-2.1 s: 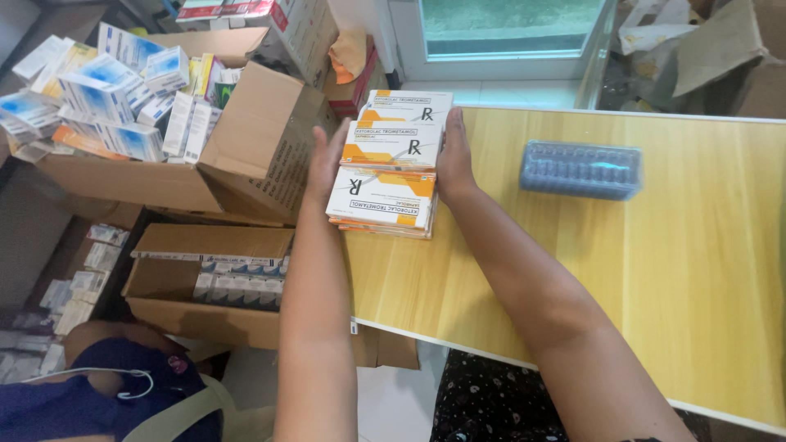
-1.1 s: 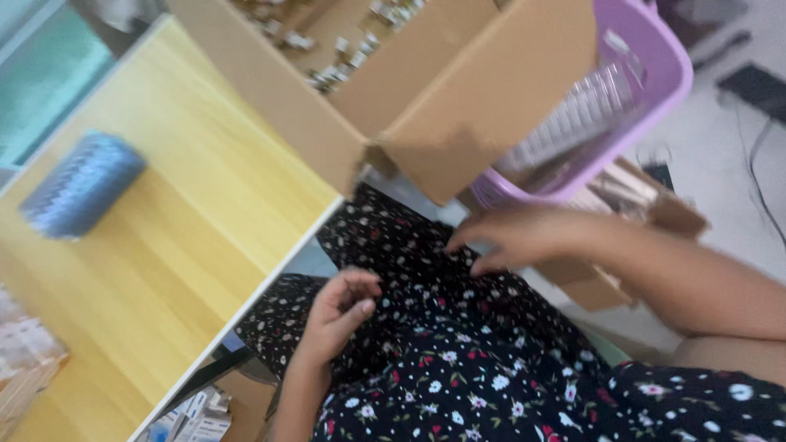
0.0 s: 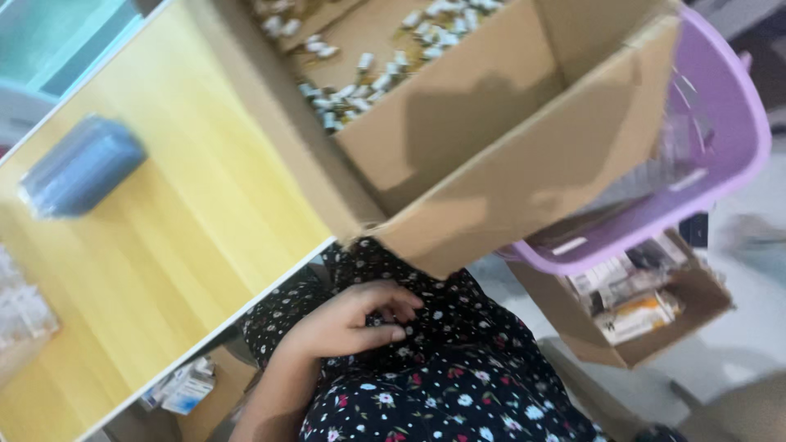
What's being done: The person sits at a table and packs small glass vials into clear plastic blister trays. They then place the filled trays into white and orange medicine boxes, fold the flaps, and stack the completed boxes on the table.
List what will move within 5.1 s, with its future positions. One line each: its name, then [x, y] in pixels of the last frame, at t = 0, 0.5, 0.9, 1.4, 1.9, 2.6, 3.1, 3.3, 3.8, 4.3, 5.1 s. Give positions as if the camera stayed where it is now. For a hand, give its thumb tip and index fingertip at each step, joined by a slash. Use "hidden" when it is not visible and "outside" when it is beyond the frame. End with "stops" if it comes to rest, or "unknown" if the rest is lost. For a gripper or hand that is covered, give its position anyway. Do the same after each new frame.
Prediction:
white and orange medicine box: hidden [279, 294] [175, 265] [172, 289] stops
clear plastic blister tray: [80, 163] [80, 163] [80, 163] [80, 163] [105, 151] [96, 182] [105, 187] [108, 182] [101, 180] [17, 165] [75, 71]
bluish stack of blister trays: [82, 168] [82, 168] [82, 168] [82, 168] [111, 157] [119, 181] [129, 184] [130, 181] [129, 179] [133, 177] [135, 190]
left hand: [401, 332]/[417, 302] outside/[215, 291] [221, 305]/[151, 244] [112, 214]/[36, 158] [84, 177]/[57, 172] [125, 218]/[42, 165] [131, 217]/[59, 170] [129, 216]/[59, 169] [103, 205]/[60, 167] [118, 206]/[59, 165] [77, 115]/[78, 61]
right hand: [677, 216]/[695, 200] [355, 344]/[315, 336] outside [353, 6]/outside outside [91, 193]/[58, 165] [89, 203]/[85, 195] [101, 208]/[80, 195] [88, 206]/[67, 185] outside [55, 169]/[59, 139]

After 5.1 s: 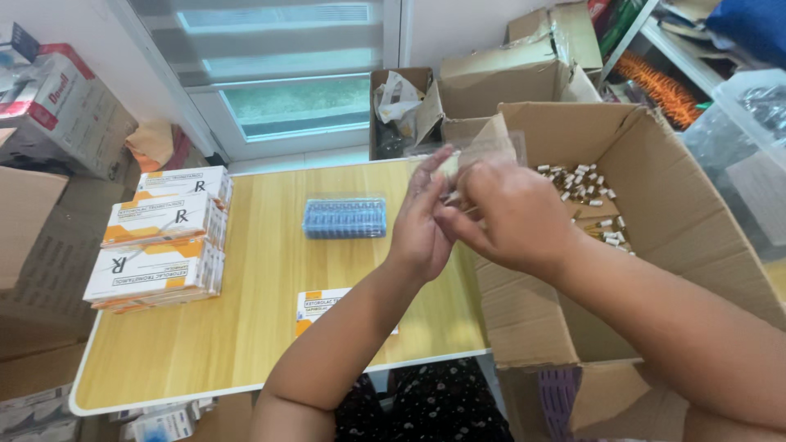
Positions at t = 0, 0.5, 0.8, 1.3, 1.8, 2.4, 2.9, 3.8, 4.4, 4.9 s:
clear plastic blister tray: [479, 166] [491, 184] [507, 188] [515, 189] [511, 158] [509, 157] [495, 156] [509, 166] [501, 161] [511, 163]
amber glass vial: hidden hidden [496, 187] [495, 181] [459, 170] [453, 166] [446, 167] [465, 174] [453, 173] [459, 171]
amber glass vial: hidden hidden hidden hidden hidden hidden [562, 99] [479, 168] [463, 170] [469, 168]
left hand: [437, 177]/[451, 152] [474, 182]/[467, 150] [502, 201]/[501, 162] [494, 192]/[505, 164] [466, 169]/[476, 148] [462, 171]/[468, 146] [456, 167]/[461, 147] [477, 190]/[481, 157] [470, 186]/[466, 154] [474, 185]/[468, 149]
right hand: [458, 210]/[473, 197] [517, 176]/[504, 166] [509, 181]/[498, 171] [507, 166]/[526, 158] [542, 220]/[548, 204] [575, 134]/[582, 110] [556, 101]/[569, 91] [479, 175]/[499, 166] [571, 229]/[577, 212] [583, 148]/[591, 141]

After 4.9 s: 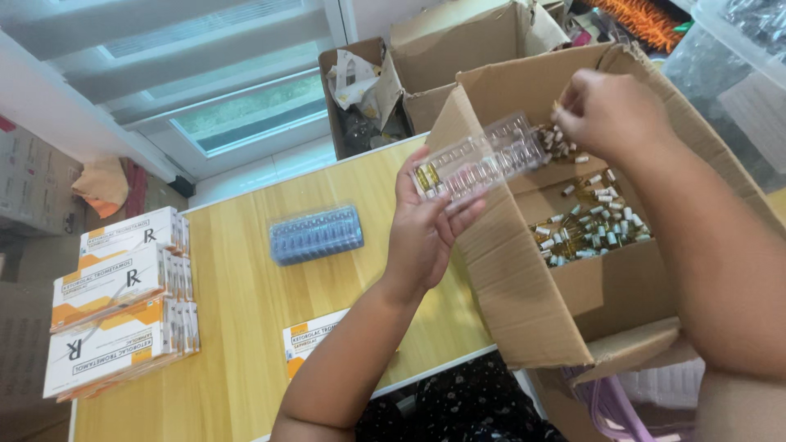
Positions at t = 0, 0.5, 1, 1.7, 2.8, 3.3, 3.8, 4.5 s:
clear plastic blister tray: [479, 161] [485, 182] [470, 176] [474, 162] [480, 189] [467, 178] [472, 173] [470, 169]
amber glass vial: [424, 180] [438, 186] [427, 187] [413, 181] [431, 197] [413, 187] stops
amber glass vial: [434, 176] [449, 184] [438, 184] [423, 176] [443, 195] [425, 185] stops
amber glass vial: [559, 110] [463, 190] [450, 181] [434, 173] [455, 193] [436, 183] stops
amber glass vial: hidden hidden hidden hidden [468, 193] [448, 181] stops
left hand: [442, 194]/[429, 153] [452, 197]/[451, 161] [449, 192]/[438, 160] [434, 183]/[425, 155] [469, 208]/[447, 165] [453, 195]/[429, 160] [453, 195]/[427, 159] [450, 192]/[435, 163]
right hand: [558, 123]/[566, 113] [482, 208]/[476, 191] [465, 193]/[466, 152] [578, 192]/[574, 179] [477, 204]/[468, 180] [560, 133]/[567, 124] [556, 228]/[549, 216] [524, 109]/[526, 88]

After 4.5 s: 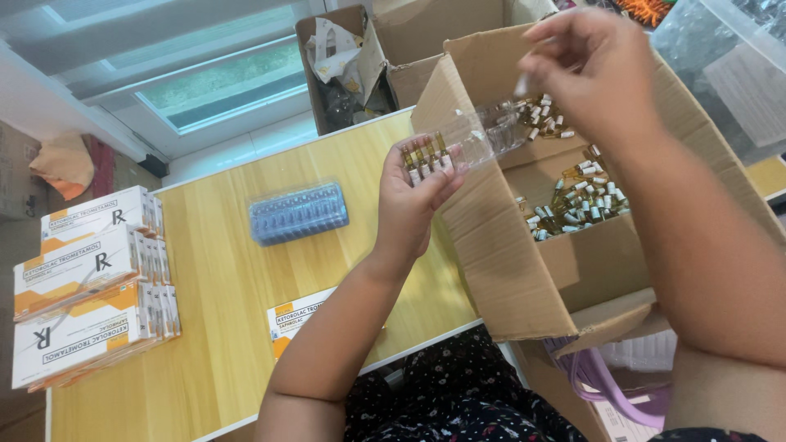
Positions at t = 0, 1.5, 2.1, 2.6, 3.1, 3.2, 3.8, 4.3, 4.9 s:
clear plastic blister tray: [464, 145] [447, 144] [442, 146] [445, 151] [445, 143] [448, 144] [447, 145] [440, 143] [437, 147]
amber glass vial: [411, 168] [386, 164] stops
amber glass vial: [422, 163] [399, 161] [398, 165] [403, 166] [396, 158] stops
amber glass vial: [434, 158] [411, 157] [409, 159] [415, 162] [408, 155] stops
amber glass vial: [443, 153] [423, 152] stops
amber glass vial: [524, 81] [435, 149] [431, 149] [439, 154] [432, 150] stops
amber glass vial: hidden [531, 112] [456, 141] [453, 152] [444, 148] stops
left hand: [444, 169]/[428, 140] [436, 158]/[409, 142] [429, 159]/[401, 143] [436, 165]/[411, 144] [422, 157]/[387, 121] [420, 157]/[386, 120] [429, 166]/[392, 125] [427, 165]/[390, 130] [423, 165]/[391, 133]
right hand: [520, 80]/[523, 57] [537, 139]/[528, 119] [458, 146]/[455, 119] [454, 158]/[460, 107] [511, 69]/[509, 68] [515, 115]/[511, 100] [526, 117]/[529, 112] [460, 146]/[462, 115] [458, 150]/[465, 87]

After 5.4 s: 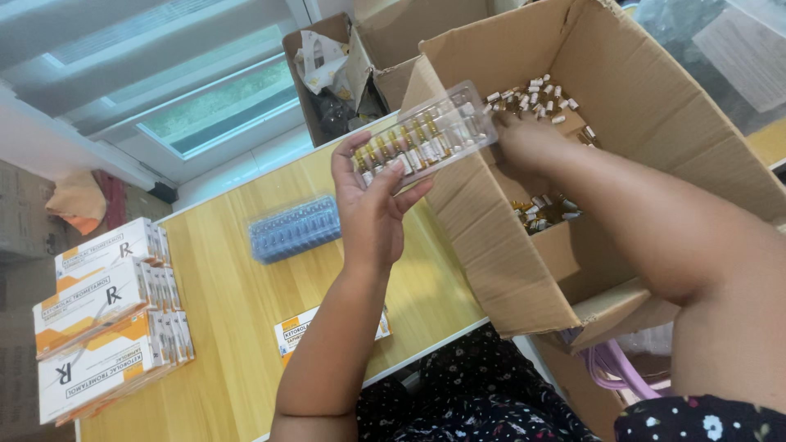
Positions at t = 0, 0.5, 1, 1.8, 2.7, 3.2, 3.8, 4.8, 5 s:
clear plastic blister tray: [424, 139] [420, 141] [424, 149] [423, 137] [414, 131] [420, 133] [410, 127] [422, 148] [418, 146]
amber glass vial: [365, 169] [373, 171] [382, 174] [365, 170] [373, 167] [371, 165] [356, 165] [369, 171] [364, 171]
amber glass vial: [376, 163] [384, 164] [392, 167] [376, 164] [382, 159] [382, 158] [367, 157] [380, 167] [375, 165]
amber glass vial: [411, 149] [417, 149] [424, 153] [411, 146] [415, 139] [418, 139] [401, 136] [417, 154] [411, 152]
amber glass vial: [422, 144] [428, 142] [434, 146] [423, 139] [426, 130] [430, 130] [412, 127] [430, 149] [424, 146]
amber glass vial: [434, 139] [438, 137] [445, 141] [433, 132] [434, 123] [440, 123] [422, 120] [440, 145] [436, 142]
amber glass vial: hidden hidden [457, 134] [445, 126] [444, 117] [449, 115] [434, 111] [454, 140] [449, 137]
amber glass vial: hidden hidden hidden hidden [460, 105] [456, 109] [444, 105] [465, 136] [462, 133]
left hand: [396, 165]/[365, 135] [404, 171]/[374, 138] [409, 173]/[380, 142] [391, 171]/[369, 139] [403, 164]/[372, 136] [403, 163]/[371, 134] [381, 166]/[356, 135] [401, 170]/[373, 140] [392, 168]/[367, 140]
right hand: [499, 150]/[494, 129] [513, 145]/[515, 142] [452, 124]/[454, 103] [500, 61]/[498, 42] [470, 108]/[476, 97] [460, 112]/[456, 79] [498, 146]/[501, 133] [488, 114]/[480, 111] [473, 123]/[466, 106]

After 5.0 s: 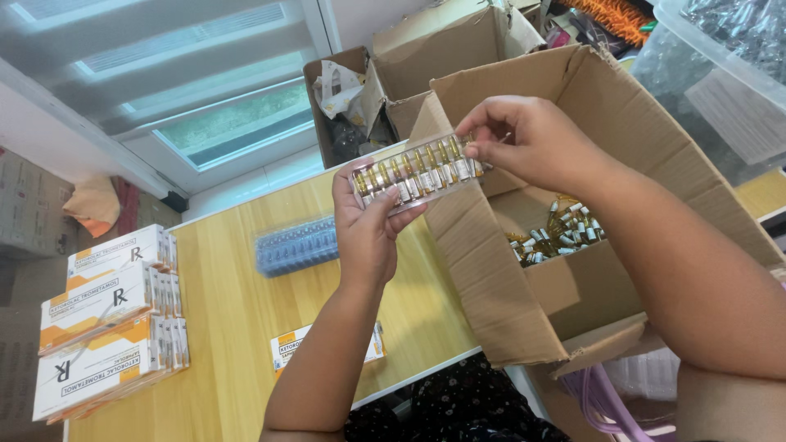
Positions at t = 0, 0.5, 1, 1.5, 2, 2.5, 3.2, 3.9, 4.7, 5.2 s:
white and orange medicine box: [324, 346] [324, 346] [324, 346] [324, 346] [278, 358] [285, 367] [231, 404] [219, 428] outside [243, 400]
clear plastic blister tray: [416, 171] [409, 172] [412, 176] [405, 325] [397, 358] [378, 371] [377, 341] [367, 393] stops
amber glass vial: [365, 190] [356, 191] [353, 191] [324, 329] [345, 340] [330, 372] [335, 348] [316, 392] hidden hidden
amber glass vial: [376, 185] [367, 186] [366, 188] [344, 328] [357, 343] [340, 371] [344, 346] [325, 390] hidden hidden
amber glass vial: [387, 182] [378, 182] [380, 185] [360, 327] [369, 347] [350, 370] [354, 343] [334, 389] hidden hidden
amber glass vial: [399, 179] [391, 180] [392, 184] [374, 338] [377, 360] [358, 377] [361, 348] [347, 402] [347, 402] hidden
amber glass vial: [410, 176] [402, 176] [405, 182] [391, 339] [388, 365] [367, 377] [370, 348] [355, 404] [355, 404] hidden
amber glass vial: [422, 171] [416, 170] [418, 179] [408, 342] [399, 371] [376, 378] [378, 348] [363, 406] stops
amber glass vial: [434, 168] [426, 166] [431, 177] [426, 337] [411, 371] [387, 374] [388, 343] [374, 396] stops
amber glass vial: [446, 165] [439, 162] [444, 173] [444, 334] [423, 373] [397, 372] [397, 340] [384, 393] stops
amber glass vial: [459, 161] [450, 159] [456, 175] [453, 366] [430, 400] [402, 389] [399, 392] stops
amber glass vial: [473, 157] [464, 154] [472, 169] [476, 348] hidden hidden hidden [399, 392] stops
left hand: [391, 189]/[369, 162] [382, 189]/[361, 162] [390, 197]/[360, 157] [360, 410]/[312, 299] [276, 383]/[277, 341] [297, 335]/[292, 312] [273, 422]/[218, 404] [277, 441]/[226, 425] outside [316, 418]/[365, 375]
right hand: [470, 153]/[464, 137] [461, 150]/[464, 107] [456, 163]/[445, 135] [456, 334]/[442, 300] [437, 377]/[434, 342] [402, 367]/[400, 340] [400, 334]/[401, 312] outside outside/[293, 426] [313, 412]/[283, 366]

